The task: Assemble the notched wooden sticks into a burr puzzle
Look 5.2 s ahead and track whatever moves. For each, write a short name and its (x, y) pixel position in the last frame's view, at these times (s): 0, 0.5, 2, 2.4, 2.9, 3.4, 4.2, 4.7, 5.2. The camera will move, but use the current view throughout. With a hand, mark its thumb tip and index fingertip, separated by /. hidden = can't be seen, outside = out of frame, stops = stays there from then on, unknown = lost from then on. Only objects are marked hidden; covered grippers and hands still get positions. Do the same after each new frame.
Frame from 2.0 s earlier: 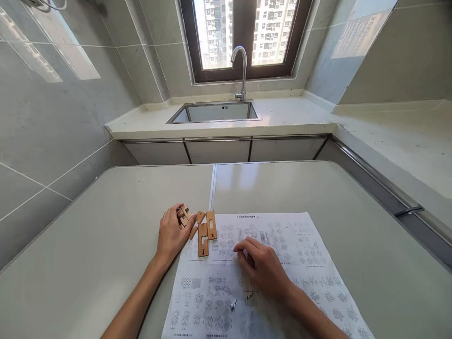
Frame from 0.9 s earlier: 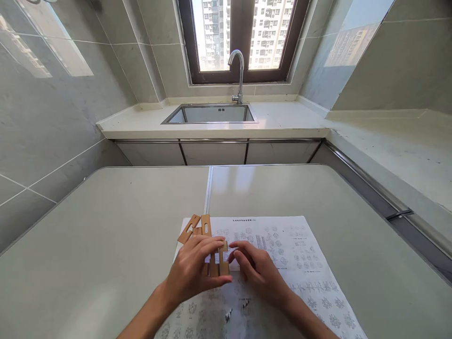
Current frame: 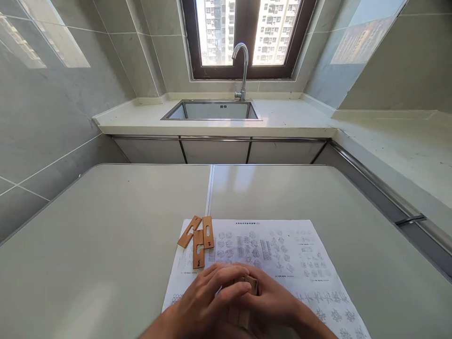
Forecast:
notched wooden stick: (225, 278) (235, 282) (221, 258) (220, 257) (223, 254) (224, 254) (229, 251) (234, 254) (228, 250)
notched wooden stick: (236, 279) (247, 284) (262, 254) (268, 252) (270, 250) (269, 250) (266, 247) (259, 252) (243, 244)
notched wooden stick: (248, 299) (257, 287) (253, 264) (253, 256) (259, 252) stops
left hand: outside/(251, 286) (250, 322)/(238, 257) (222, 245)/(235, 258) (223, 247)/(235, 254) (229, 252)/(237, 245) (227, 251)/(236, 261) (233, 259)/(243, 252) (238, 265)/(245, 261) (235, 259)/(237, 261)
right hand: (229, 294)/(216, 280) (239, 277)/(229, 274) (248, 247)/(248, 249) (253, 241)/(254, 245) (256, 241)/(257, 247) (256, 242)/(258, 248) (261, 237)/(256, 242) (259, 242)/(259, 254) (255, 253)/(241, 236)

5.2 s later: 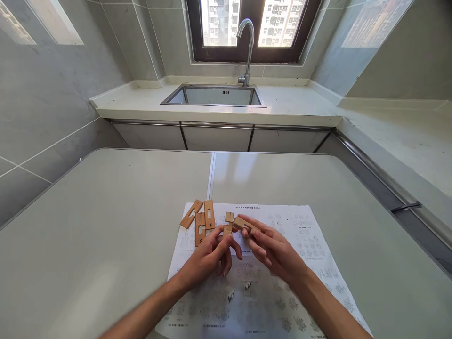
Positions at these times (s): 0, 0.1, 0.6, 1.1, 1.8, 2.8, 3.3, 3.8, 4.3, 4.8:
notched wooden stick: (227, 229) (227, 229) (230, 233) (237, 232) (240, 238) (228, 230) (228, 235) (228, 234) stops
notched wooden stick: (242, 224) (243, 223) (239, 227) (233, 234) (233, 238) (219, 226) stops
notched wooden stick: (257, 229) (257, 229) (257, 229) (257, 229) (257, 229) (257, 229) (252, 232) (252, 232) (247, 234) (245, 234)
left hand: (234, 236)/(235, 239) (233, 236)/(236, 239) (237, 237)/(237, 246) (236, 240)/(233, 255) (237, 245)/(229, 260) (224, 228)/(225, 238) (224, 226)/(224, 237) (224, 225)/(224, 236) (218, 223)/(224, 226) (220, 224)/(225, 224)
right hand: (253, 231)/(240, 217) (253, 230)/(238, 220) (247, 232)/(237, 239) (239, 243)/(245, 257) (237, 247)/(236, 256) (240, 246)/(238, 251) (256, 225)/(253, 230) (264, 226)/(254, 224) (256, 235)/(249, 226) (249, 234)/(243, 228)

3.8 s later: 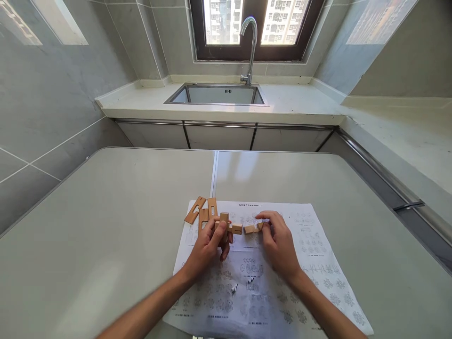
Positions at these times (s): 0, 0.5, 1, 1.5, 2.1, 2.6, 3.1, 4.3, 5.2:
notched wooden stick: (231, 229) (229, 227) (228, 230) (229, 236) (228, 235) (233, 236) (235, 239) (238, 244) (239, 244)
notched wooden stick: (224, 222) (222, 224) (225, 222) (229, 226) (228, 226) (230, 228) (231, 229) (230, 236) (229, 236)
notched wooden stick: (254, 228) (250, 229) (248, 229) (248, 224) (258, 221) (250, 234) (246, 233) (243, 237) (242, 235)
left hand: (228, 220)/(227, 231) (222, 219)/(227, 222) (224, 220)/(228, 220) (227, 221)/(233, 221) (240, 249)/(239, 222) (246, 250)/(238, 221) (247, 250)/(239, 219) (242, 255)/(241, 223) (248, 259)/(245, 227)
right hand: (266, 223)/(256, 221) (258, 231)/(251, 223) (252, 230)/(245, 224) (252, 223)/(248, 223) (263, 213)/(250, 218) (250, 231)/(247, 231) (246, 239)/(245, 234) (248, 242)/(238, 236) (249, 234)/(241, 229)

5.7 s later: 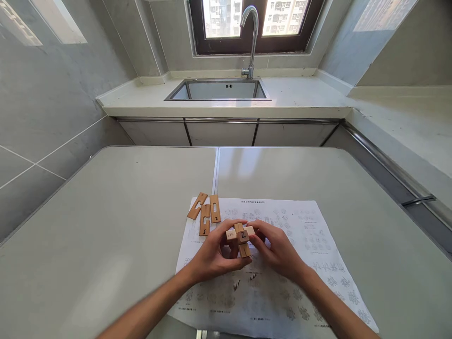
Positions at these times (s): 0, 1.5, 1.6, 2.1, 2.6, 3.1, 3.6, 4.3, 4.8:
notched wooden stick: (243, 244) (241, 236) (240, 236) (274, 204) (298, 199) stops
notched wooden stick: (232, 235) (233, 241) (233, 240) (275, 202) (301, 201) (309, 204) (308, 204) stops
notched wooden stick: (244, 234) (241, 244) (241, 243) (270, 200) (298, 204) hidden hidden hidden hidden
left hand: (252, 261)/(249, 228) (246, 252)/(250, 224) (247, 252)/(249, 221) (243, 245)/(244, 216) (242, 245)/(246, 223) (242, 244)/(247, 227) stops
right hand: (249, 235)/(243, 235) (247, 235)/(259, 252) (246, 234)/(257, 251) (277, 207)/(271, 212) (299, 203)/(296, 204) (303, 201)/(302, 204) (301, 200)/(300, 203) (299, 203)/(298, 204) (298, 202)/(295, 204)

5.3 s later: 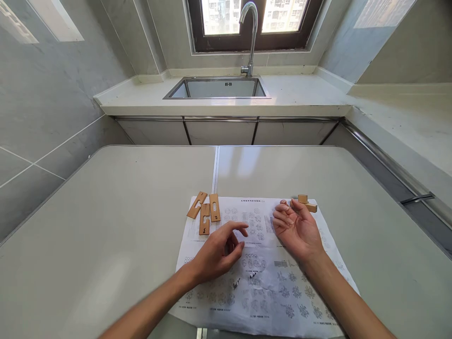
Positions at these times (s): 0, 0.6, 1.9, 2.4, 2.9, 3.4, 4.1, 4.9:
flat wooden piece with closed slot: (215, 208) (215, 208) (222, 211) (235, 224) (242, 232) (244, 233) (244, 231) (256, 225)
flat notched wooden piece: (197, 205) (197, 205) hidden hidden (233, 222) (230, 219) (227, 217) (225, 212)
flat notched wooden piece: (205, 219) (205, 219) (213, 218) (215, 222) (218, 227) (223, 236) stops
left hand: (242, 245)/(249, 230) (224, 229)/(236, 227) (221, 217)/(221, 197) (228, 230)/(235, 211) (231, 233)/(242, 219) (228, 230)/(236, 216) (226, 224)/(222, 228) (222, 217)/(221, 224)
right hand: (289, 201)/(290, 203) (281, 204)/(286, 205) (271, 206)/(273, 210) (249, 223)/(250, 227) (240, 238)/(239, 236) (241, 234)/(240, 221) (240, 237)/(239, 222) (253, 224)/(257, 219)

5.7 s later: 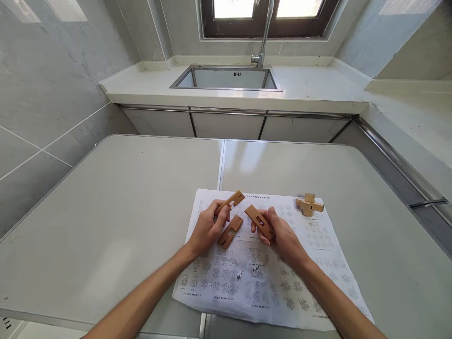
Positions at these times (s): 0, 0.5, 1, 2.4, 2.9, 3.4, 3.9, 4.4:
flat notched wooden piece: (230, 232) (230, 232) (230, 232) (233, 227) (245, 231) (247, 228) stops
left hand: (229, 207)/(231, 212) (230, 207)/(231, 212) (225, 207)/(230, 211) (236, 233)/(227, 226) (241, 231)/(234, 237) (244, 235)/(242, 243) stops
right hand: (268, 208)/(250, 225) (258, 217)/(252, 214) (250, 225)/(248, 229) (251, 224)/(249, 231) (257, 216)/(249, 215) (255, 222)/(244, 217) (254, 224)/(248, 211) (254, 225)/(249, 206)

